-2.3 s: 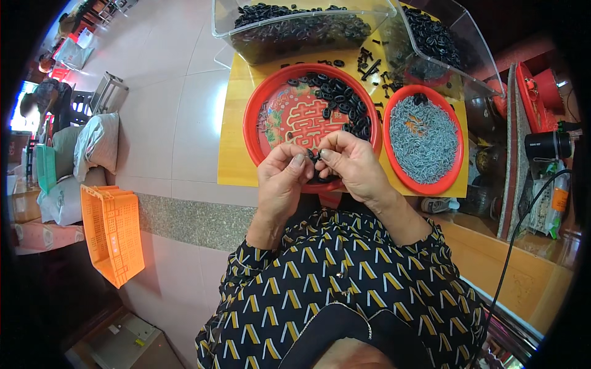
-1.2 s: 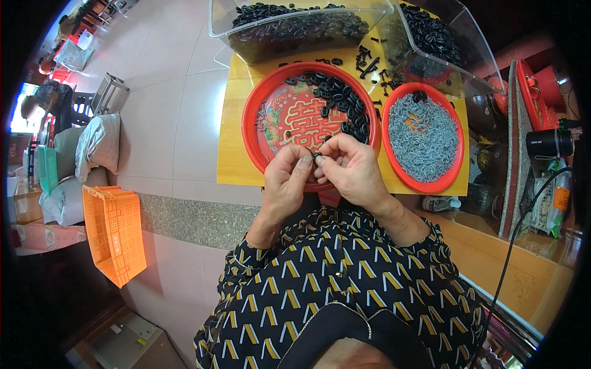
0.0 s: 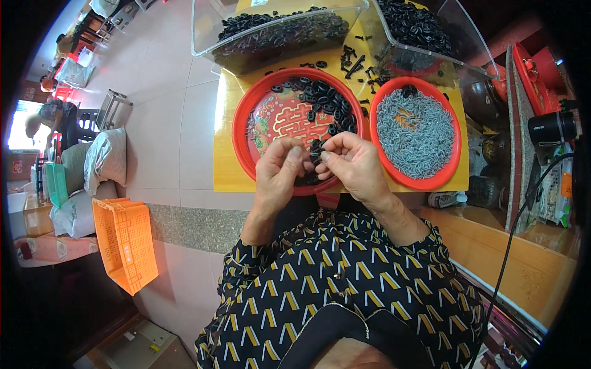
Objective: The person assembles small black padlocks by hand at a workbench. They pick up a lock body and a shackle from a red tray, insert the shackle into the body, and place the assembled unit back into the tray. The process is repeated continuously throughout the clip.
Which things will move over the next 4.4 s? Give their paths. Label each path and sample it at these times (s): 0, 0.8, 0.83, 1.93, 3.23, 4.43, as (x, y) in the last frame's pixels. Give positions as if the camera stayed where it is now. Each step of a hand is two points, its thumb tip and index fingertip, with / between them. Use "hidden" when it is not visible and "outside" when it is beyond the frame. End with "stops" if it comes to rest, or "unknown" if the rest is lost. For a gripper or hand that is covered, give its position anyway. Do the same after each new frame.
small black lock shackle: (320, 153) (329, 151) (327, 150) (306, 153) (304, 165) (304, 168)
black oval lock body: hidden (300, 144) (298, 147) (291, 165) (299, 167) (302, 169)
left hand: (300, 150)/(303, 143) (300, 145)/(299, 138) (296, 149)/(296, 141) (292, 174)/(290, 155) (301, 174)/(298, 156) (303, 176)/(300, 156)
right hand: (324, 154)/(323, 150) (336, 149)/(332, 145) (335, 149)/(330, 145) (313, 149)/(309, 148) (307, 166)/(307, 163) (316, 156)/(311, 161)

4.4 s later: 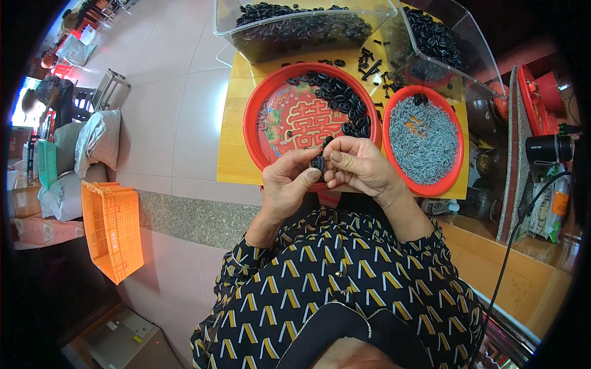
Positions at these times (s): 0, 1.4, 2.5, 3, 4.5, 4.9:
small black lock shackle: hidden hidden (318, 143) (337, 137) hidden (328, 138)
left hand: (319, 170)/(317, 150) (280, 163)/(274, 150) (273, 134)/(273, 129) (294, 119)/(292, 117) (297, 136)/(299, 138) (301, 143)/(300, 136)
right hand: (335, 152)/(328, 156) (329, 100)/(324, 96) (328, 145)/(331, 141) (337, 139)/(336, 134) (317, 117)/(320, 118) (331, 140)/(327, 135)

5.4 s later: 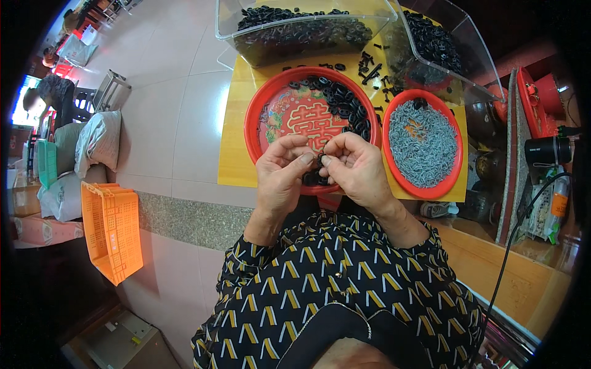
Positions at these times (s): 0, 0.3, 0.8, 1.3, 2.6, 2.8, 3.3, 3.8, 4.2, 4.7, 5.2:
small black lock shackle: (321, 156) (321, 159) (323, 154) (333, 147) (324, 157) (324, 158) (325, 161) (321, 162) (320, 168) stops
black oval lock body: hidden hidden hidden hidden (306, 157) (308, 159) (312, 162) (313, 164) stops
left hand: (309, 158)/(304, 138) (311, 160)/(307, 144) (317, 158)/(319, 145) (299, 92)/(294, 89) (303, 165)/(306, 146) (306, 166)/(308, 147) (310, 169)/(312, 151) (312, 171)/(315, 153) (314, 173)/(317, 156) (314, 173)/(315, 154) (312, 174)/(312, 150)
right hand: (325, 158)/(325, 150) (323, 161)/(325, 154) (327, 155)/(326, 150) (340, 147)/(335, 145) (326, 162)/(325, 157) (326, 163)/(327, 157) (328, 163)/(329, 158) (323, 167)/(322, 162) (325, 167)/(323, 163) (324, 165)/(323, 162) (321, 165)/(321, 170)

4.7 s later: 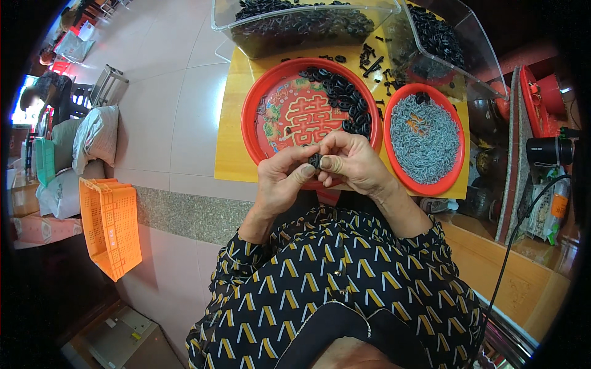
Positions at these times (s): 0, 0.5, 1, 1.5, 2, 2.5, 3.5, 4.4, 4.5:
small black lock shackle: hidden hidden hidden hidden hidden (343, 138) (322, 146) (320, 155) (320, 156)
left hand: (313, 168)/(315, 149) (311, 169)/(311, 144) (292, 160)/(289, 142) (275, 157)/(274, 140) (287, 160)/(292, 151) (288, 149)/(291, 145) (313, 156)/(315, 152) (305, 157)/(303, 144) (305, 157)/(303, 144)
right hand: (324, 160)/(323, 157) (320, 160)/(320, 165) (333, 89)/(332, 80) (308, 88)/(307, 83) (310, 107)/(308, 103) (348, 138)/(337, 131) (328, 147)/(326, 141) (325, 160)/(322, 151) (325, 160)/(322, 150)

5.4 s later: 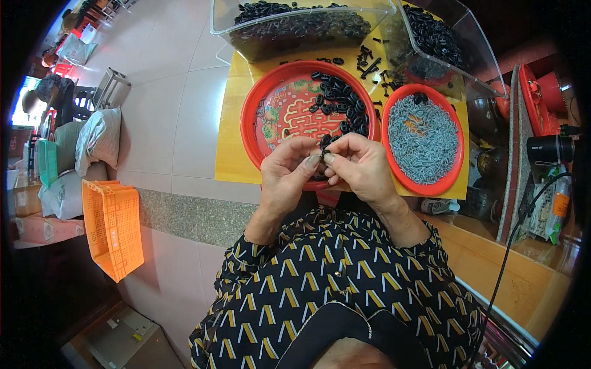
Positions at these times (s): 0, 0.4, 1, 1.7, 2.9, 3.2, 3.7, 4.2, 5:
small black lock shackle: (324, 154) (327, 155) (332, 153) (343, 140) (327, 153) (324, 153) (322, 157) (320, 161) (320, 162)
black oval lock body: hidden hidden hidden hidden (305, 152) (309, 156) (313, 159) (315, 161) (317, 162)
left hand: (315, 159)/(314, 144) (317, 159)/(318, 156) (322, 154)/(325, 160) (313, 98)/(312, 93) (303, 160)/(306, 141) (307, 164)/(310, 144) (312, 169)/(313, 149) (313, 169)/(315, 150) (317, 168)/(321, 149)
right hand: (327, 156)/(326, 153) (330, 158)/(329, 155) (335, 156)/(333, 155) (344, 143)/(342, 139) (331, 155)/(330, 151) (327, 157)/(328, 153) unknown

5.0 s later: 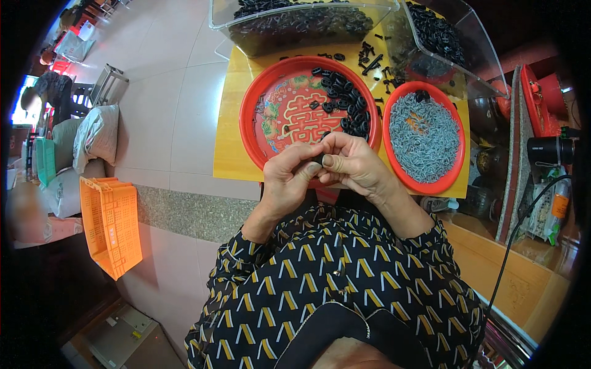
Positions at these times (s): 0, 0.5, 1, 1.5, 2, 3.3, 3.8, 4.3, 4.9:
left hand: (317, 166)/(321, 147) (313, 163)/(313, 141) (327, 210)/(330, 193) (333, 170)/(336, 168) (335, 170)/(339, 168) (271, 203)/(270, 199) (268, 142)/(268, 142) (271, 147)/(273, 140) (309, 150)/(312, 142)
right hand: (327, 157)/(320, 149) (341, 151)/(333, 153) (370, 140)/(365, 147) (380, 146)/(374, 150) (361, 154)/(356, 158) (318, 110)/(315, 105) (329, 158)/(329, 152) (336, 151)/(338, 144) (331, 154)/(328, 145)

